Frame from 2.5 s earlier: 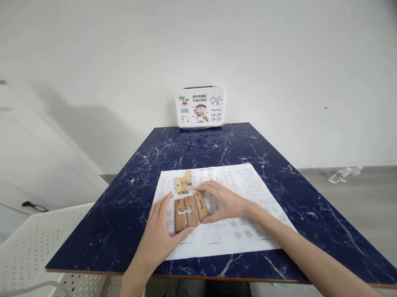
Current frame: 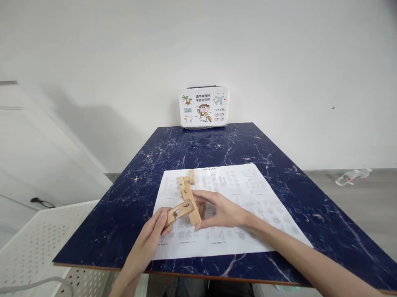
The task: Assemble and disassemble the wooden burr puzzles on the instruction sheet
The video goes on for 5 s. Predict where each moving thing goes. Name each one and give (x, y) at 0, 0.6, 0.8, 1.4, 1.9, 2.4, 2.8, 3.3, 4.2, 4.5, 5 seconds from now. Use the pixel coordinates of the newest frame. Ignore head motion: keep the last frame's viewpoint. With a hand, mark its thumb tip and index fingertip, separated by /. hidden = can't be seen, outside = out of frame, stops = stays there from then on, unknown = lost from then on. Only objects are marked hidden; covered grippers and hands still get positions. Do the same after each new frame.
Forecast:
flat notched wooden piece marked 3: (179, 212) (183, 212) (184, 211) (184, 211) (187, 211) (188, 217) (182, 213) (181, 213) (185, 206) (188, 205) (189, 207)
flat slotted wooden piece marked 2: (190, 205) (194, 202) (196, 207) (197, 208) (198, 210) (199, 217) (192, 209) (191, 211) (193, 206) stops
left hand: (169, 211)/(174, 225) (172, 212)/(176, 222) (171, 211)/(175, 219) (172, 211)/(179, 215) (176, 214)/(184, 214) (178, 215)/(185, 214) (168, 211)/(177, 211) (169, 211)/(177, 214) (177, 205)/(184, 211) (181, 203)/(188, 211) (182, 206)/(189, 213)
right hand: (196, 235)/(183, 195) (193, 226)/(182, 199) (196, 213)/(184, 190) (195, 209)/(186, 187) (197, 200)/(185, 189) (196, 205)/(183, 197) (199, 239)/(183, 188) (194, 240)/(183, 189) (198, 234)/(185, 184) (196, 235)/(186, 185) (200, 235)/(185, 188)

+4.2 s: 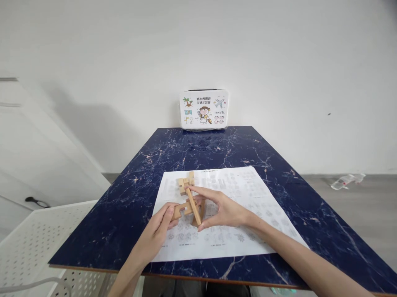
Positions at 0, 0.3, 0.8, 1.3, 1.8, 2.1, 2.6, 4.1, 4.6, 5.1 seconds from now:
flat notched wooden piece marked 3: (185, 208) (189, 207) (189, 208) (194, 211) (196, 211) (196, 211) (193, 210) (174, 203) (176, 205) (177, 208)
flat slotted wooden piece marked 2: (194, 207) (194, 207) (195, 208) (190, 214) (190, 215) (190, 216) (188, 214) (172, 204) stops
flat notched wooden piece marked 1: (200, 214) (200, 214) (200, 214) (200, 214) (200, 214) (200, 214) (200, 214) (195, 207) (189, 219) (188, 219)
left hand: (178, 207)/(184, 212) (182, 205)/(188, 212) (183, 208)/(189, 214) (186, 207)/(188, 217) (187, 209)/(191, 216) (187, 209)/(191, 218) (186, 209)/(188, 217) (169, 206)/(169, 224) (172, 208)/(173, 223) (172, 209)/(172, 226)
right hand: (199, 236)/(186, 186) (196, 237)/(187, 187) (200, 237)/(186, 189) (194, 243)/(183, 193) (193, 244)/(182, 195) (193, 244)/(182, 195) (195, 245)/(187, 186) (193, 227)/(191, 191) (192, 232)/(179, 219) (191, 229)/(181, 221)

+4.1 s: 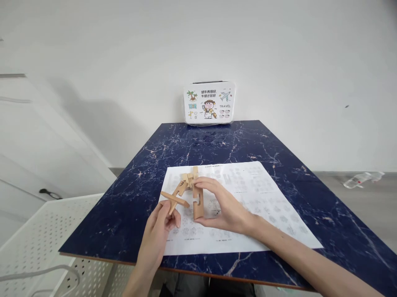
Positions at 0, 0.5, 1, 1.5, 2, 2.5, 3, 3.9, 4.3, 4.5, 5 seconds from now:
flat notched wooden piece marked 1: (198, 202) (191, 215) (191, 215) (189, 214) (188, 212) (189, 216) (187, 216) stops
left hand: (172, 201)/(172, 219) (175, 202)/(176, 217) (175, 203)/(174, 221) (173, 204)/(172, 222) (172, 203)/(170, 225) (173, 204)/(171, 225) (173, 205)/(168, 223) (175, 206)/(169, 224) (173, 207)/(170, 225) (172, 206)/(169, 226) (174, 205)/(171, 222)
right hand: (196, 222)/(194, 186) (195, 227)/(182, 214) (194, 225)/(183, 216) (197, 225)/(187, 212) (199, 220)/(189, 206) (199, 223)/(185, 210) (201, 221)/(186, 211) (201, 223)/(184, 215) (201, 225)/(185, 217) (200, 227)/(186, 214) (198, 229)/(186, 211)

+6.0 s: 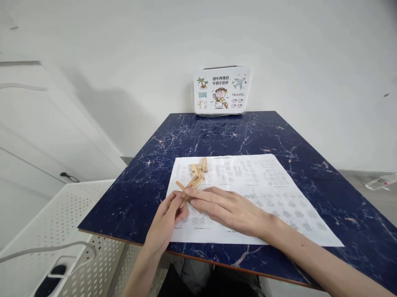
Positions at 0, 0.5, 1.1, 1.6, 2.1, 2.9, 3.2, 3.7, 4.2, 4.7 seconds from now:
flat notched wooden piece marked 3: (189, 189) (193, 189) (194, 191) (194, 195) (196, 198) (197, 199) (197, 200) (190, 208) (193, 220) (194, 220)
flat slotted wooden piece marked 2: (184, 189) (185, 193) (192, 200) (193, 204) (192, 205) (193, 208) (194, 207) (191, 213) (193, 224) (199, 221)
flat notched wooden piece marked 1: hidden hidden (195, 202) (193, 206) (192, 210) (193, 212) (193, 213) (190, 216) (188, 225) (190, 220)
left hand: (183, 193)/(181, 208) (189, 199)/(189, 213) (189, 204)/(187, 225) (188, 207)/(199, 215) (184, 206)/(189, 190) (186, 208)/(193, 188) (186, 206)/(194, 186) (175, 193)/(192, 196) (178, 193)/(201, 200) (163, 217)/(201, 198)
right hand: (214, 205)/(188, 202) (212, 205)/(192, 199) (206, 198)/(204, 208) (205, 204)/(204, 213) (204, 210)/(200, 213) (203, 211)/(202, 216) (203, 210)/(205, 217) (202, 215)/(207, 227) (200, 225)/(205, 235) (204, 217)/(204, 227)

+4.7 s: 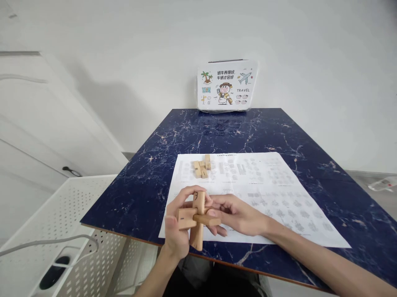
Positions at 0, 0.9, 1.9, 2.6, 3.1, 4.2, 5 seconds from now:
flat notched wooden piece marked 3: (198, 218) (259, 152) (276, 155) stops
flat slotted wooden piece marked 2: (203, 219) (259, 152) (276, 155) stops
flat notched wooden piece marked 1: (194, 218) (259, 152) (276, 155) stops
small pale notched wooden block: (197, 168) (197, 168) (197, 168) hidden hidden (201, 225) (202, 222)
small pale notched wooden block: (203, 169) (203, 169) (203, 169) (202, 162) (209, 187) (210, 227) (209, 221)
small pale notched wooden block: (207, 162) (207, 162) (207, 162) (204, 155) (212, 178) (220, 219) (221, 214)
left hand: (167, 214)/(204, 195) (194, 197)/(193, 190) (200, 187)/(194, 178) (211, 168)/(206, 153) (216, 191)/(215, 172) (213, 241)/(205, 201) (210, 231)/(203, 198)
right hand: (208, 215)/(207, 224) (255, 152)/(254, 158) (219, 174)/(222, 178) (224, 193)/(222, 192) (235, 210)/(228, 210) (235, 215)/(230, 215) (221, 225)/(218, 213)

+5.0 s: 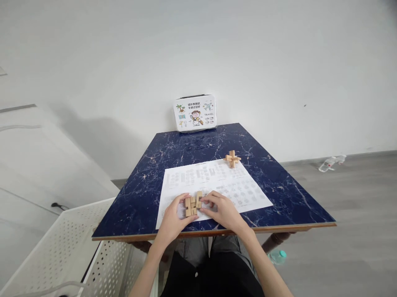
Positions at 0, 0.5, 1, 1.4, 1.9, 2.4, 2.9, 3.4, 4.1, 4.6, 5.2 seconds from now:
small pale notched wooden block: (188, 207) (184, 204) (183, 205) (182, 196) (177, 201) (176, 203) stops
small pale notched wooden block: (194, 207) (193, 206) (193, 206) (193, 206) (193, 206) (194, 206) (203, 205) (203, 208) (204, 209) (205, 212) (202, 209)
left hand: (196, 215)/(189, 195) (191, 209)/(184, 193) (179, 197)/(183, 213) (181, 198)/(183, 199) (176, 204)/(178, 196) (197, 219)/(193, 196) (206, 214)/(202, 195) (208, 214)/(204, 197) (209, 218)/(204, 198) (210, 221)/(203, 199) (208, 219)/(199, 197)
right hand: (202, 209)/(200, 203) (203, 207)/(203, 205) (201, 210)/(198, 196) (204, 210)/(203, 191) (204, 210)/(206, 193) (204, 208)/(204, 196) (216, 193)/(211, 194) (206, 201)/(208, 209) (205, 202)/(215, 211) (205, 198)/(219, 215) (208, 200)/(210, 207)

